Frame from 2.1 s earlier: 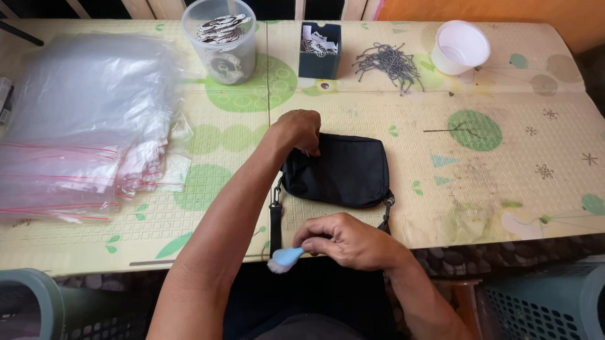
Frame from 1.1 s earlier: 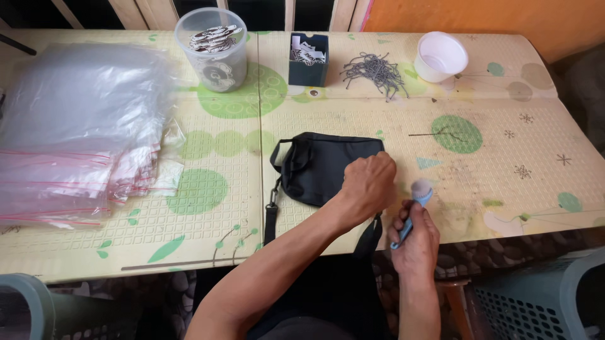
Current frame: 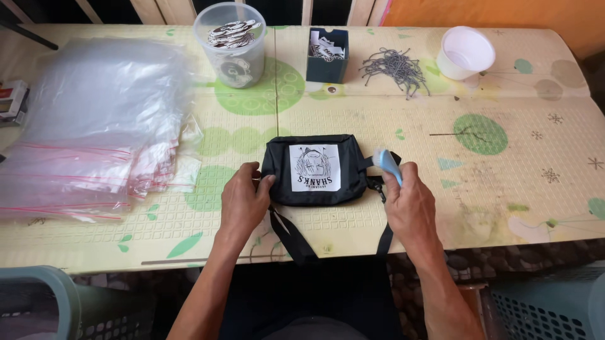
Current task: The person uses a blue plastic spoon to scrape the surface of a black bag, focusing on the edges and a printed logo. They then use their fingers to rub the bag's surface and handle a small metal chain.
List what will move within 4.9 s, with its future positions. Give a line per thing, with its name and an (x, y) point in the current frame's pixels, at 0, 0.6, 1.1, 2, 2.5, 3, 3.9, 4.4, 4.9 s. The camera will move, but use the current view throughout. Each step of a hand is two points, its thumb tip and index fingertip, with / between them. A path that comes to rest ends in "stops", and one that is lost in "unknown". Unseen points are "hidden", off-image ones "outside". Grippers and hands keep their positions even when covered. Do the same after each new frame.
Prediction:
small blue spoon-shaped plastic brush: (392, 169) (333, 158) (285, 152) (302, 144) (281, 138) (280, 187) (308, 156) (319, 172) (339, 176)
left hand: (272, 177)/(257, 166) (262, 172)/(262, 167) (258, 172)/(254, 169) (256, 170)/(251, 169) (254, 170)/(248, 169) (253, 170)/(249, 169) (268, 174)/(272, 160) (288, 186)/(269, 159) (299, 191)/(269, 160)
right hand: (386, 172)/(396, 180) (327, 165)/(340, 160) (290, 160)/(285, 148) (306, 147)/(297, 136) (287, 142)/(278, 133) (288, 184)/(277, 184) (313, 161)/(302, 156) (330, 171)/(317, 168) (347, 172)/(336, 173)

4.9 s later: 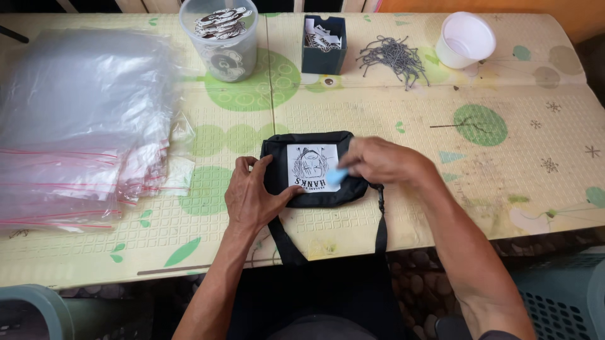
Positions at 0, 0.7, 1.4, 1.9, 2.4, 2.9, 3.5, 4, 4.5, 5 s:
small blue spoon-shaped plastic brush: (342, 174) (375, 156) (350, 168) (364, 162) (368, 182) (319, 198) (448, 206) (314, 202) (299, 179) (268, 177)
left hand: (301, 190)/(269, 158) (303, 191)/(269, 158) (303, 190)/(269, 157) (303, 190)/(269, 157) (302, 190)/(269, 157) (287, 169)/(271, 159) (270, 164)/(271, 158) (284, 211)/(253, 174) (248, 176)/(269, 172) (254, 172)/(268, 169)
right hand: (351, 169)/(339, 170) (383, 157)/(372, 157) (358, 166)/(347, 167) (372, 160)/(361, 164) (378, 180)/(365, 179) (328, 204)/(317, 196) (452, 223)/(455, 200) (322, 213)/(313, 194) (307, 187)/(296, 176) (289, 181)/(267, 175)

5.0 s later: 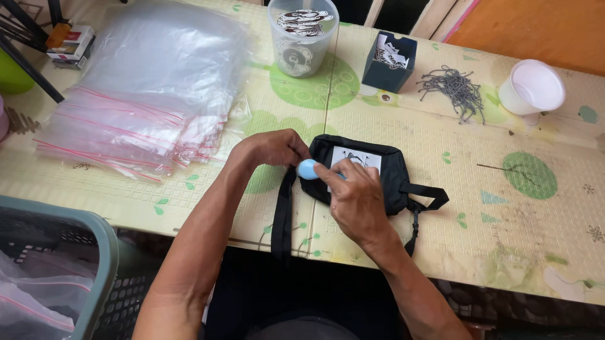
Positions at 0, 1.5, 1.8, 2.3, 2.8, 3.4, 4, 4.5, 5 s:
small blue spoon-shaped plastic brush: (315, 172) (303, 181) (305, 173) (347, 160) (355, 155) (331, 136) (432, 140) (430, 151) (406, 160)
left hand: (297, 165)/(311, 165) (290, 176)/(295, 169) (290, 178)/(293, 168) (320, 140)/(306, 134) (337, 184)/(328, 166) (342, 183)/(329, 163) (386, 163)/(376, 153) (389, 159)/(381, 150) (384, 159)/(382, 151)
right hand: (334, 180)/(315, 170) (316, 190)/(301, 179) (317, 185)/(304, 171) (350, 170)/(350, 150) (359, 164)/(355, 150) (343, 136)/(329, 130) (441, 151)/(434, 136) (441, 161)/(431, 147) (415, 171)/(406, 161)

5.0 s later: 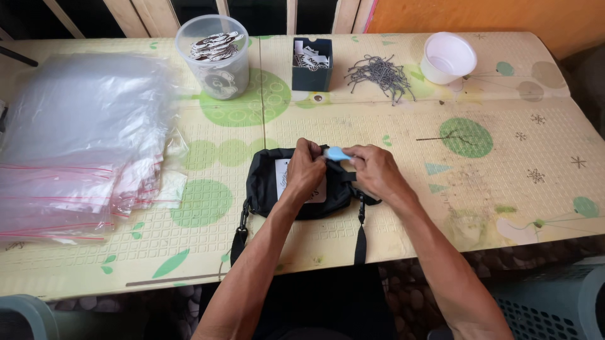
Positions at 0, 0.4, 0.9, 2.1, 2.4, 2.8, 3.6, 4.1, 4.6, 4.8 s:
black sling bag with white logo patch: (300, 182) (299, 183) (296, 182) (290, 184) (293, 184) (289, 184) (288, 186) (286, 187) (290, 187) (291, 187)
small blue spoon-shaped plastic brush: (341, 155) (388, 147) (273, 196) (245, 206) (251, 208) (247, 207) (261, 212) (251, 211) (245, 221) (237, 224)
left hand: (322, 159)/(318, 152) (335, 152)/(327, 149) (245, 231)/(230, 212) (217, 208)/(235, 205) (222, 209)/(238, 204) (221, 210)/(235, 208) (222, 207)/(235, 210) (220, 216)/(236, 212) (229, 234)/(221, 214) (232, 232)/(225, 215)
right hand: (352, 163)/(343, 155) (402, 160)/(390, 143) (285, 201)/(271, 189) (258, 212)/(242, 204) (266, 212)/(251, 205) (265, 212)/(246, 206) (278, 220)/(261, 211) (264, 218)/(249, 209) (260, 230)/(245, 214) (254, 229)/(237, 221)

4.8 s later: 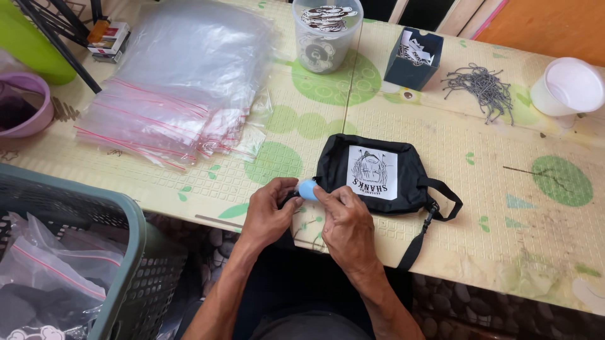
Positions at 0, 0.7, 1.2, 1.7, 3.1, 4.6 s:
small blue spoon-shaped plastic brush: (314, 193) (315, 190) (314, 195) (349, 193) (352, 193) (334, 201)
left hand: (302, 199)/(299, 181) (299, 200)/(296, 175) (300, 200)/(298, 179) (302, 204)/(295, 197) (324, 205)/(311, 200) (297, 198)/(302, 189)
right hand: (328, 203)/(314, 190) (328, 201)/(315, 187) (325, 203)/(313, 188) (355, 205)/(355, 188) (361, 206)/(353, 193) (345, 216)/(340, 197)

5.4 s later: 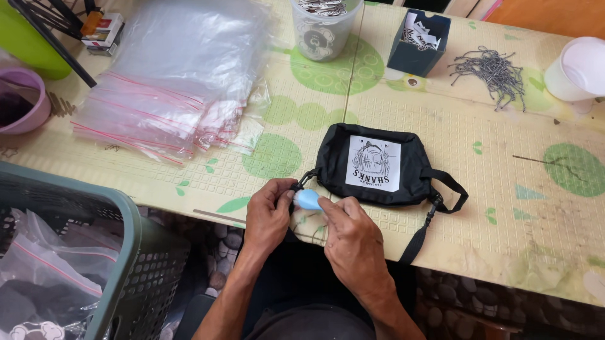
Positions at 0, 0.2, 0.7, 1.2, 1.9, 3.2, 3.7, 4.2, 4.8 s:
small blue spoon-shaped plastic brush: (314, 202) (310, 193) (329, 186) (324, 191) (311, 191) (319, 191) (314, 193) (310, 204) (312, 206)
left hand: (291, 192)/(297, 182) (291, 190)/(297, 183) (300, 198)/(288, 182) (297, 194)/(296, 189) (305, 200)/(287, 191) (305, 200)/(282, 196) (303, 199)/(284, 192) (305, 206)/(287, 193) (289, 192)/(293, 182)
right hand: (328, 217)/(320, 196) (320, 204)/(315, 186) (339, 201)/(336, 181) (336, 206)/(328, 187) (324, 203)/(312, 191) (329, 207)/(320, 189) (321, 206)/(314, 192) (315, 214)/(311, 197) (319, 220)/(313, 202)

